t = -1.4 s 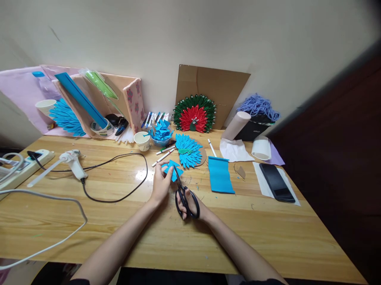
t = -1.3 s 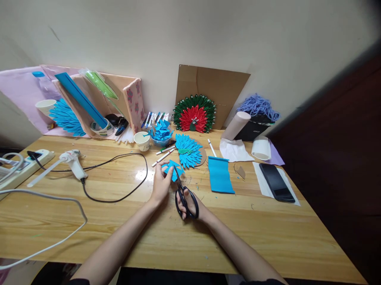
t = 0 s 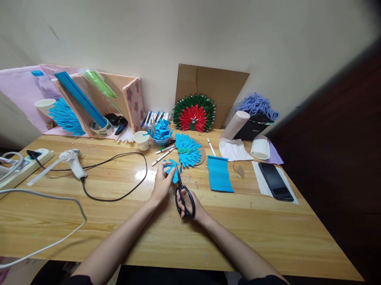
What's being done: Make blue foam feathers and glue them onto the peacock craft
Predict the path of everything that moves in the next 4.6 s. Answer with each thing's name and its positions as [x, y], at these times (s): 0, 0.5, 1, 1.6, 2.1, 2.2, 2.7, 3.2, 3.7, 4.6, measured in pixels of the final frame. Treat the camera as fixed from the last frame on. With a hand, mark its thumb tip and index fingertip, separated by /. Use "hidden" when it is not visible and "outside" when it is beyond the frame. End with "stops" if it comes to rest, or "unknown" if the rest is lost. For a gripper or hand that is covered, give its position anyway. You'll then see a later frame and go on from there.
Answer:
black scissors: [183, 195] [192, 185] [196, 182] [188, 196] stops
left hand: [175, 168]/[172, 164] [184, 175]/[178, 167] [182, 171]/[178, 175] [172, 165]/[168, 170] [172, 167]/[169, 170] [172, 167]/[169, 170] [172, 166]/[169, 170] [171, 166]/[169, 176] [176, 168]/[170, 178] [177, 170]/[169, 177]
right hand: [182, 188]/[176, 198] [182, 181]/[184, 182] [199, 172]/[186, 183] [191, 186]/[181, 203] [190, 188]/[182, 203] [190, 188]/[182, 204] [190, 190]/[184, 202] [191, 188]/[183, 202] [189, 188]/[181, 201] [189, 187]/[180, 199]

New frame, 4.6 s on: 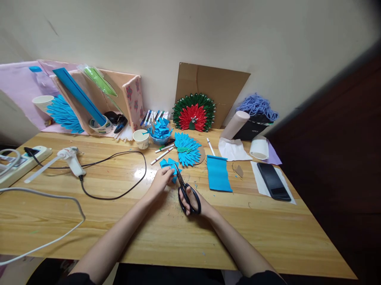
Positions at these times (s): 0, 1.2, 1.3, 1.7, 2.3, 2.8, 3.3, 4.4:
black scissors: [186, 193] [193, 187] [194, 185] [196, 184] [210, 174] [222, 171] [226, 173] [226, 173]
blue foam triangle feather: hidden [174, 177] [174, 177] [174, 177] [174, 177] [173, 173] [174, 173] [184, 173]
left hand: [176, 169]/[168, 176] [168, 173]/[162, 179] [169, 173]/[164, 169] [180, 178]/[178, 176] [160, 125]/[156, 118] [172, 174]/[174, 168] [174, 178]/[172, 175] [182, 178]/[182, 181]
right hand: [188, 186]/[179, 198] [198, 179]/[185, 191] [200, 177]/[187, 189] [201, 175]/[188, 188] [205, 166]/[202, 176] [223, 171]/[227, 172] [188, 180]/[186, 182] [187, 175]/[186, 176]

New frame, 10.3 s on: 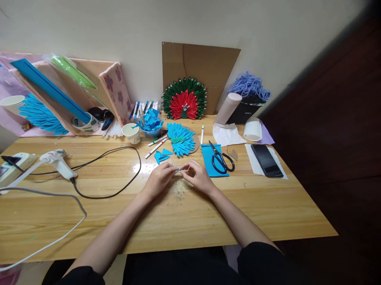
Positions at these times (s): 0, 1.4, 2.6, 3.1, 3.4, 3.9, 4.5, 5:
left hand: [175, 173]/[179, 170] [179, 170]/[178, 175] [178, 169]/[177, 175] [178, 171]/[177, 175] [176, 169]/[176, 178] [176, 175]/[182, 168] [177, 172]/[180, 172] [177, 172]/[178, 174]

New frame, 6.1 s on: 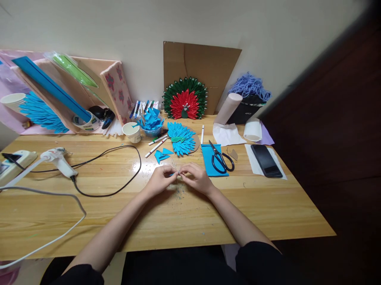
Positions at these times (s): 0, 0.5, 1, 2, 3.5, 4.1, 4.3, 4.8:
blue foam triangle feather: [179, 173] [178, 177] [175, 169] [177, 164] [176, 166] [178, 171] [178, 167] [176, 162]
left hand: [180, 174]/[180, 177] [175, 177]/[177, 182] [180, 172]/[180, 170] [176, 164]/[173, 165] [175, 164]/[174, 169] [179, 168]/[177, 171] [178, 167]/[176, 171] [177, 165]/[175, 170]
right hand: [181, 175]/[179, 174] [181, 179]/[177, 180] [183, 171]/[181, 171] [184, 166]/[182, 167] [181, 173]/[178, 169] [180, 171]/[179, 168] [181, 169]/[181, 165] [210, 157]/[210, 155]

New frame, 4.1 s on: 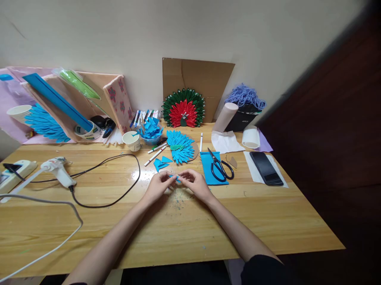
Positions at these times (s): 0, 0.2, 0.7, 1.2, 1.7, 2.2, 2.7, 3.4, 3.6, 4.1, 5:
black scissors: [219, 167] [219, 167] [216, 163] [216, 162] [176, 194] [176, 193] [178, 193] [189, 183] stops
white hot glue gun: [60, 170] [60, 170] [60, 170] [60, 170] [60, 170] [60, 170] [60, 170] [60, 170] [60, 170] [70, 179] [89, 196]
blue foam triangle feather: [177, 180] [178, 176] [175, 171] [169, 166] [169, 169] [170, 168] [169, 167] [63, 196] [50, 198] [51, 202] [65, 198]
left hand: [178, 177]/[176, 180] [177, 176]/[175, 179] [176, 173]/[174, 179] [170, 169]/[171, 171] [169, 169]/[169, 171] [172, 171]/[171, 173] [171, 169]/[170, 173] [60, 202]/[65, 200] [44, 203]/[53, 200] [45, 205]/[53, 202] [57, 201]/[63, 201]
right hand: [179, 179]/[179, 177] [180, 178]/[181, 173] [209, 165]/[209, 163] [208, 159]/[213, 163] [177, 184]/[168, 196] [176, 186]/[168, 195] [172, 186]/[171, 194] [153, 184]/[156, 183] [71, 185]/[76, 178] unknown

